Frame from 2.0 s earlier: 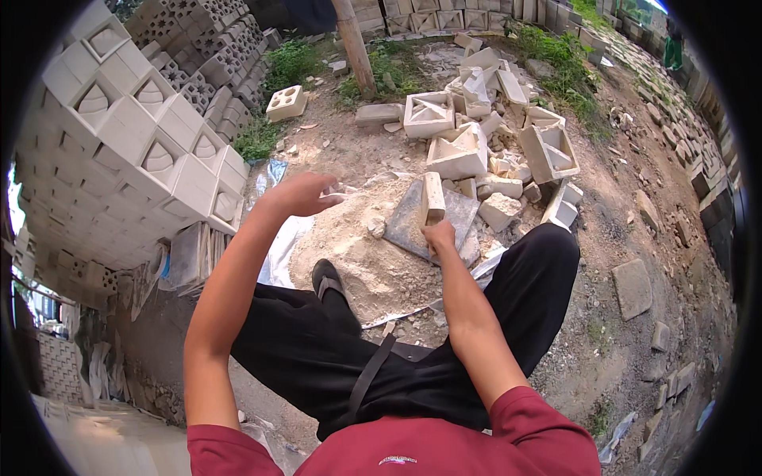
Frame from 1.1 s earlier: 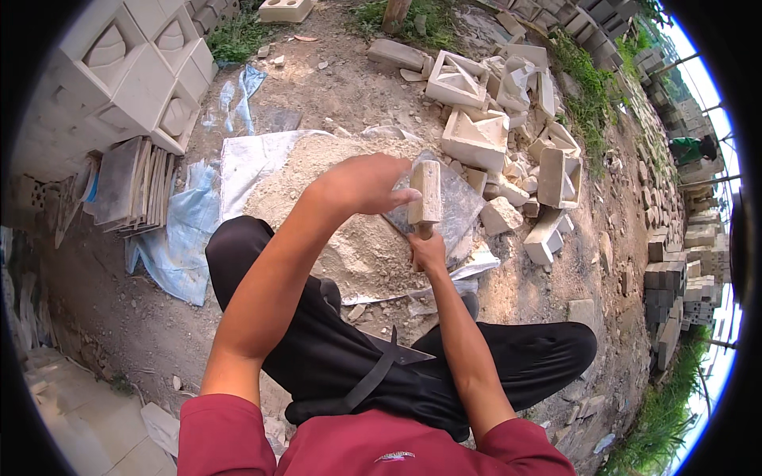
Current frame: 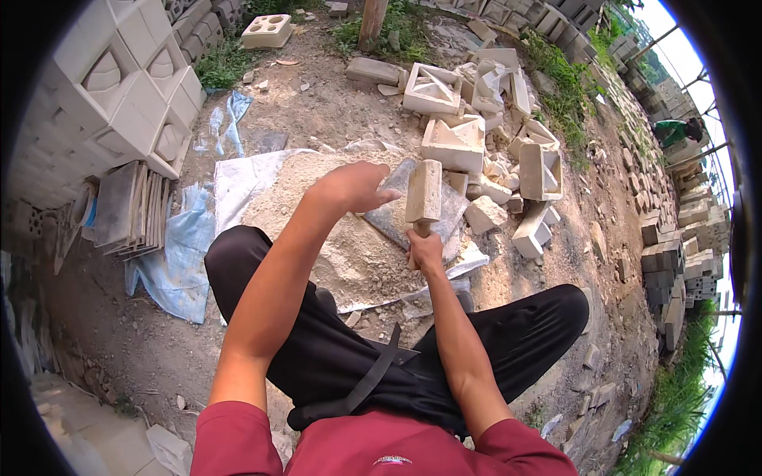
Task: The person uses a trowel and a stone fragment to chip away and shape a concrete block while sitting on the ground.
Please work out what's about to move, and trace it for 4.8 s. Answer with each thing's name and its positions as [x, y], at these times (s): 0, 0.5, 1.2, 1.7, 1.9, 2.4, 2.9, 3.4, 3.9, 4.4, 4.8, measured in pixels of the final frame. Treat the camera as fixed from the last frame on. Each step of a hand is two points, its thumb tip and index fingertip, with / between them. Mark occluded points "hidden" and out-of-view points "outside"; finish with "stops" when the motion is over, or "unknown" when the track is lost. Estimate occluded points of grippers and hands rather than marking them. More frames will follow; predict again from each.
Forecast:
wooden mallet with block-shaped head: [424, 196] [431, 204] [423, 194] [413, 194] [413, 203] [429, 194] [435, 196] [415, 207] [406, 201] [420, 193] [425, 194]

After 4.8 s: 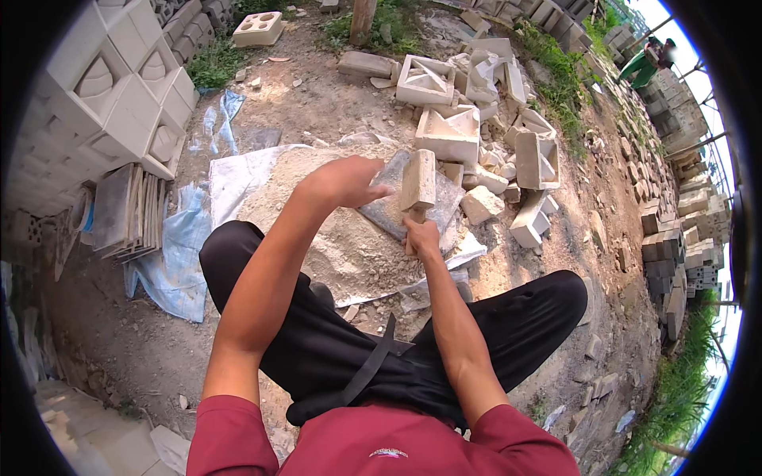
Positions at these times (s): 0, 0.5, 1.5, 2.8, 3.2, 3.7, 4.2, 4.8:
wooden mallet with block-shaped head: [419, 186] [417, 183] [410, 196] [426, 189] [422, 188] [433, 176] [423, 174] [414, 190]
right hand: [404, 220]/[408, 229] [400, 219]/[404, 230] [397, 228]/[404, 236] [410, 222]/[413, 232] [409, 225]/[413, 234] [420, 203]/[422, 211] [409, 210]/[413, 219] [403, 226]/[407, 236]

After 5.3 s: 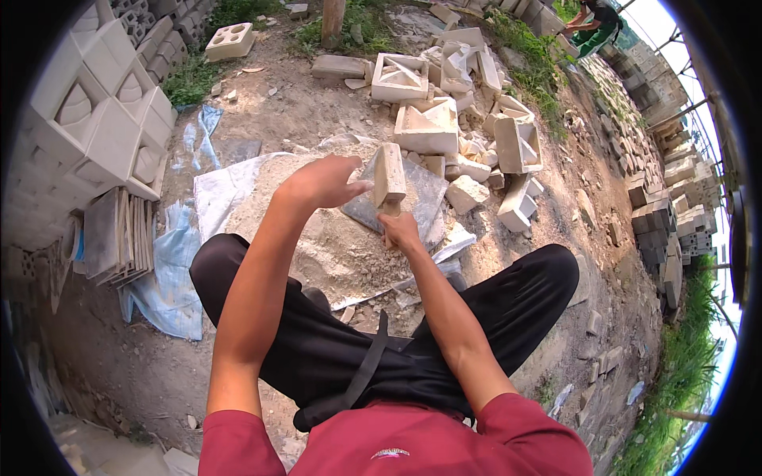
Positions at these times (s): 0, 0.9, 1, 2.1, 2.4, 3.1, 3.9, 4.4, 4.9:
wooden mallet with block-shaped head: [389, 180] [410, 177] [410, 191] [396, 178] [385, 184] [403, 190] [409, 191] [392, 200] [419, 202]
left hand: [368, 187]/[355, 166] [374, 186]/[360, 167] [374, 184]/[361, 166] [368, 188]/[360, 169] [361, 186]/[351, 168] [375, 183]/[363, 166] [371, 183]/[359, 167] [369, 188]/[357, 171] [380, 190]/[370, 172]
right hand: [379, 219]/[385, 230] [395, 214]/[400, 223] [399, 226]/[406, 236] [382, 214]/[388, 227] [383, 217]/[392, 227] [401, 221]/[410, 230] [399, 225]/[406, 238] [382, 233]/[389, 248] [398, 232]/[401, 245]

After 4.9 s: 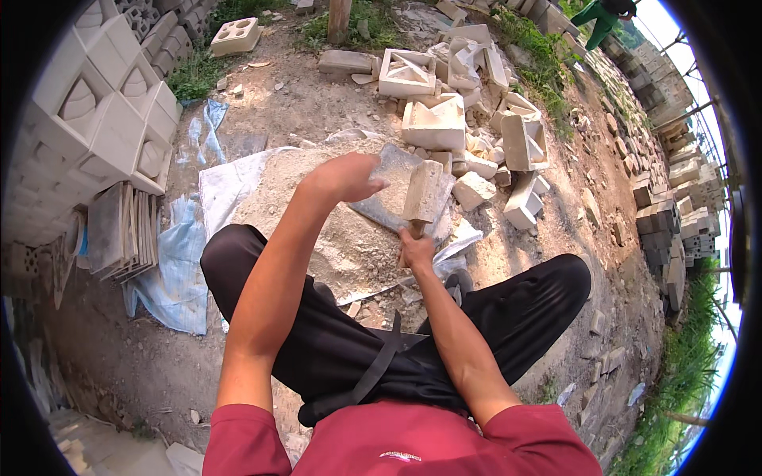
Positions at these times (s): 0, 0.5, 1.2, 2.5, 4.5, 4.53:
wooden mallet with block-shaped head: [423, 198] [422, 197] [419, 189] [423, 166] [415, 183] [414, 184]
left hand: [385, 186]/[374, 168] [388, 185]/[378, 166] [386, 178]/[376, 156] [382, 164]/[370, 147] [397, 212]/[383, 199] [397, 212]/[382, 199]
right hand: [402, 228]/[405, 241] [412, 227]/[418, 240] [419, 227]/[429, 234] [447, 195]/[448, 187] [411, 221]/[428, 218] [411, 222]/[428, 218]

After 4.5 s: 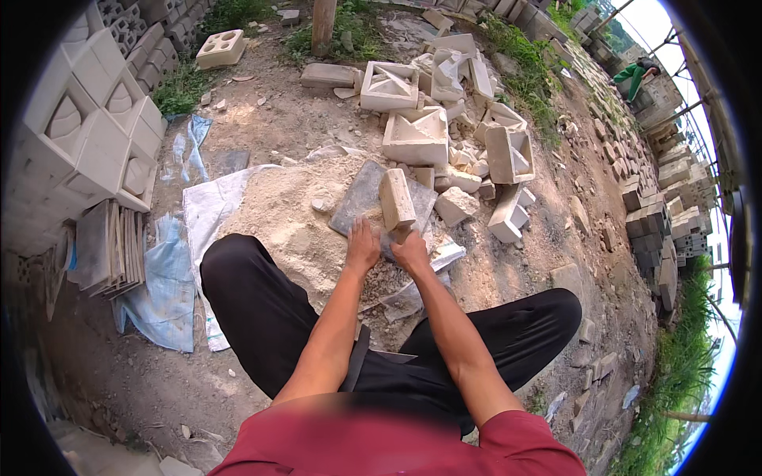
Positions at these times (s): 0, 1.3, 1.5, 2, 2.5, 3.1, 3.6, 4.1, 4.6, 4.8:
wooden mallet with block-shaped head: [396, 202] [377, 205] [372, 201] [362, 207] [386, 202] [399, 200] [384, 202] [380, 190] [365, 186] [375, 187]
left hand: [379, 230]/[364, 217] [324, 170]/[326, 173] [334, 123]/[337, 128] [373, 167]/[359, 148] [366, 191]/[350, 170] [369, 202]/[352, 179] [365, 203]/[348, 180] stops
right hand: [393, 240]/[411, 236] [377, 245]/[394, 235] [371, 240]/[389, 236] [366, 243]/[384, 240] [386, 235]/[402, 233] [395, 230]/[410, 232] [383, 235]/[399, 234] [374, 226]/[392, 222] [358, 225]/[377, 222] [362, 220]/[377, 224]

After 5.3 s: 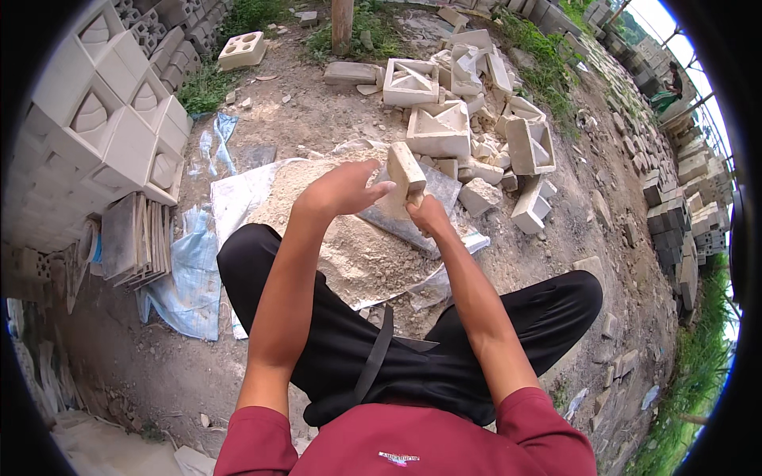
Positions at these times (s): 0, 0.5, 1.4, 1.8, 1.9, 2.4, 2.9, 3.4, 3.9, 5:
wooden mallet with block-shaped head: [406, 175] [435, 172] [426, 184] [415, 187] [417, 183] [419, 177] [402, 188] [397, 187] stops
left hand: [390, 183]/[372, 163] [398, 188]/[381, 168] [395, 184]/[378, 164] [400, 184]/[382, 163] [399, 185]/[381, 165] [401, 186]/[384, 165] [399, 188]/[380, 167] stops
right hand: [406, 209]/[419, 212] [430, 204]/[446, 205] [422, 212]/[438, 216] [415, 219]/[432, 217] [414, 217]/[430, 215] [412, 213]/[428, 214] [403, 220]/[420, 219] [396, 221]/[413, 220] [390, 217]/[408, 215] [389, 219]/[407, 218]

